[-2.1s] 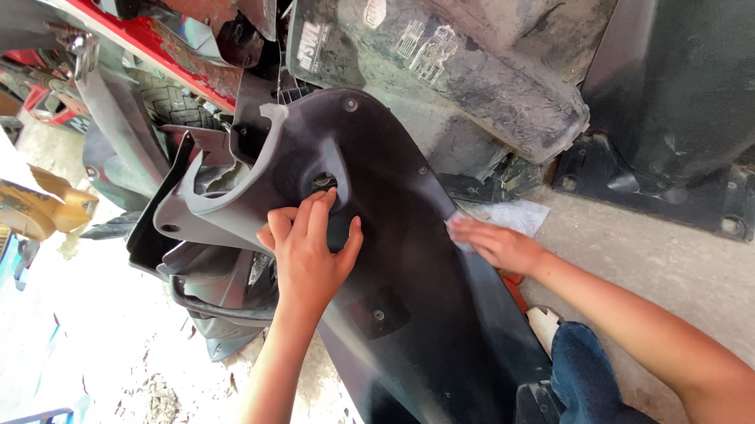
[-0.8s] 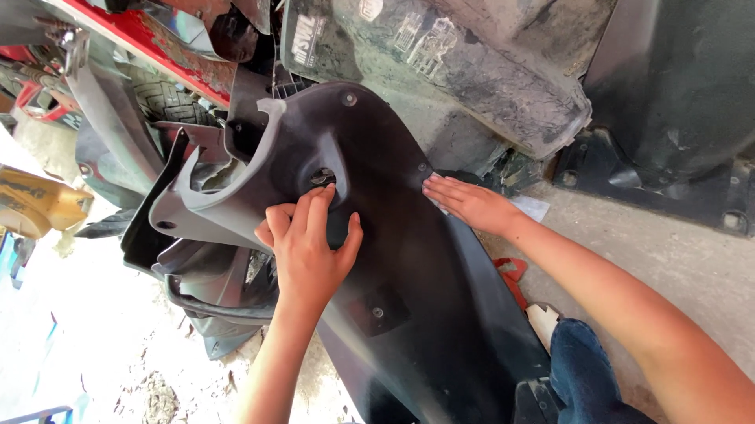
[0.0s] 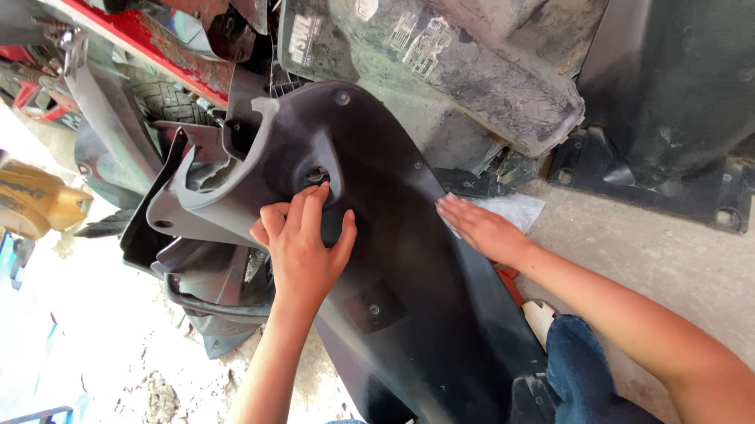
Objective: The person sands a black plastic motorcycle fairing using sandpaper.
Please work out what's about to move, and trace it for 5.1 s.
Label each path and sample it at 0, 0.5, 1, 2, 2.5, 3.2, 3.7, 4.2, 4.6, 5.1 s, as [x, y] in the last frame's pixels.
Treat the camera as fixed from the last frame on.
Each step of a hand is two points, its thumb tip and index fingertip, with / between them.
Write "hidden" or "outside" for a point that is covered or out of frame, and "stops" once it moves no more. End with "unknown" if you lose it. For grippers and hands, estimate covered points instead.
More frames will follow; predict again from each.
small piece of sandpaper: [448, 214] [470, 215] [469, 227] [468, 253] [472, 259] [472, 264] [466, 251] [459, 228] stops
right hand: [457, 231]/[441, 210] [475, 234]/[464, 215] [497, 245]/[483, 233] [471, 282]/[466, 262] [483, 296]/[466, 264] [497, 302]/[468, 272] [488, 293]/[463, 261] [469, 268]/[455, 233] [467, 263]/[448, 235] [461, 265]/[452, 226]

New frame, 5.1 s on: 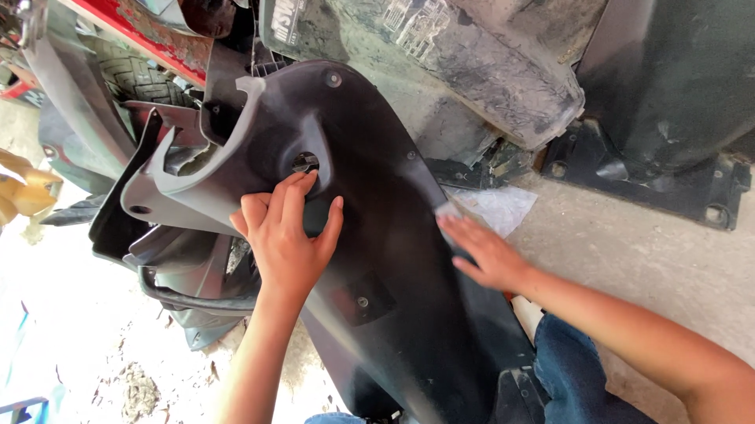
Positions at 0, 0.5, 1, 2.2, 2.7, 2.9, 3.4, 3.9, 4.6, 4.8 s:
small piece of sandpaper: [448, 220] [443, 218] [451, 224] [463, 257] [469, 265] [456, 230] [464, 250] [462, 244] [459, 224] [462, 243]
right hand: [453, 260]/[445, 219] [446, 238]/[435, 200] [459, 240]/[451, 229] [470, 276]/[453, 254] [475, 282]/[459, 259] [461, 261]/[448, 231] [468, 280]/[455, 253] [473, 266]/[451, 244] [474, 250]/[460, 223] [475, 265]/[461, 241]

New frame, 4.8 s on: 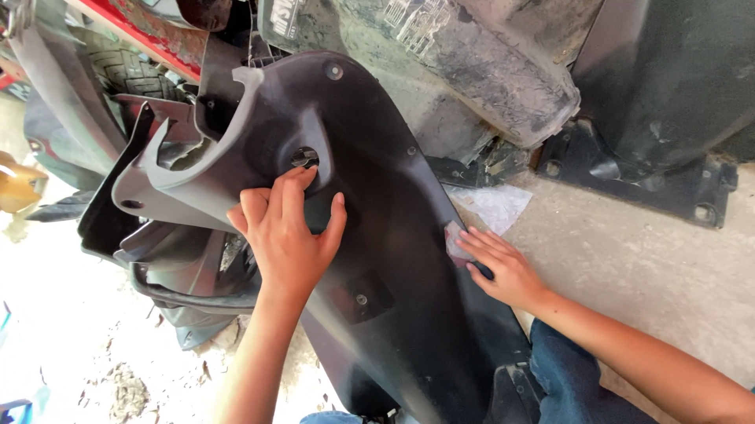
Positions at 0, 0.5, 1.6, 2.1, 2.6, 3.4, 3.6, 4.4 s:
small piece of sandpaper: [458, 241] [460, 243] [452, 228] [460, 226] [434, 198] [460, 238] [453, 220] [475, 284]
right hand: [471, 264]/[458, 240] [487, 249]/[453, 229] [457, 254]/[452, 226] [457, 244]/[459, 228] [449, 202]/[445, 194] [468, 260]/[447, 238] [461, 248]/[443, 223] [484, 303]/[463, 290]

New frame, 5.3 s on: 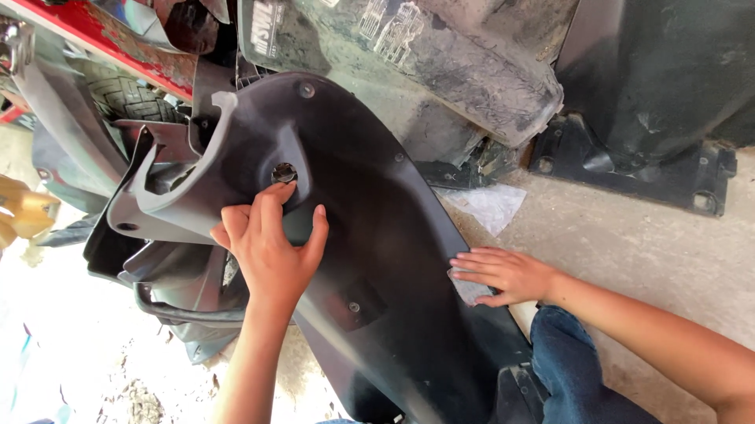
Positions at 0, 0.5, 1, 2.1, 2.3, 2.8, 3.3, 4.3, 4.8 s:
small piece of sandpaper: [470, 285] [445, 233] [454, 246] [460, 261] [475, 306] [467, 279] [470, 266] [500, 312] [469, 305]
right hand: [478, 303]/[453, 275] [451, 258]/[439, 228] [460, 272]/[441, 243] [462, 288]/[452, 258] [479, 321]/[461, 294] [472, 301]/[452, 274] [478, 295]/[459, 269] [506, 325]/[485, 300] [475, 321]/[458, 292]

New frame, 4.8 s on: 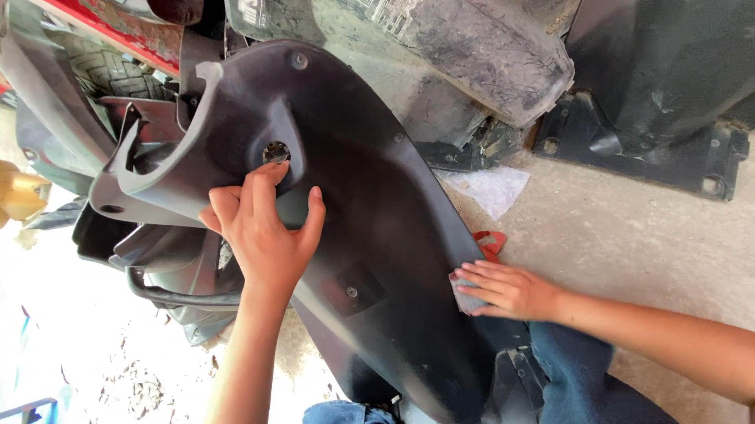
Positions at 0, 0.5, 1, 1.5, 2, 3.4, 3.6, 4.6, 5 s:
black plastic motorcycle fairing: [357, 226] [355, 227] [356, 226] [356, 225] [355, 223] [357, 215] [357, 215] [366, 203] [363, 178]
small piece of sandpaper: [468, 292] [479, 301] [475, 300] [458, 247] [433, 242] [439, 274] [433, 281] [444, 219] [479, 209]
left hand: [312, 189]/[283, 169] [313, 191]/[283, 170] [312, 191]/[282, 171] [313, 190]/[284, 170] [313, 186]/[283, 165] [316, 178]/[287, 147] [314, 178]/[286, 146] [342, 172]/[281, 130] [323, 153]/[242, 101]
right hand: [473, 308]/[457, 279] [477, 290]/[472, 282] [488, 324]/[468, 290] [473, 259]/[457, 236] [456, 264]/[430, 238] [466, 296]/[441, 262] [464, 298]/[439, 267] [461, 240]/[452, 205] [493, 216]/[496, 180]

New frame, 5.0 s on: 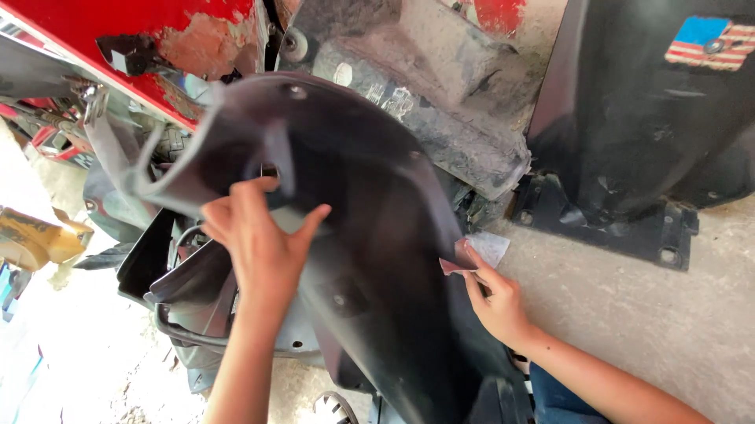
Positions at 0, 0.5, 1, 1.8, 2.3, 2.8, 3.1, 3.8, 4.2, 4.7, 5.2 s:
black plastic motorcycle fairing: [354, 236] [351, 192] [340, 200] [335, 199] stops
small piece of sandpaper: [455, 267] [465, 260] [458, 257] [415, 245] [402, 266] [412, 237] [410, 229] [391, 226] [409, 214] [433, 229] [406, 184]
left hand: [327, 217]/[276, 182] [328, 161]/[284, 127] [346, 189]/[279, 142] [379, 262]/[305, 241] [379, 262]/[307, 242] [380, 264]/[311, 245] [379, 262]/[311, 243] [374, 264]/[318, 241] stops
right hand: [468, 275]/[469, 244] [474, 267]/[473, 250] [470, 258]/[466, 235] [412, 268]/[413, 242] [401, 280]/[406, 260] [404, 258]/[409, 237] [402, 249]/[411, 221] [386, 243]/[388, 212] [412, 229]/[412, 204] [419, 222]/[431, 224] [393, 188]/[407, 191]

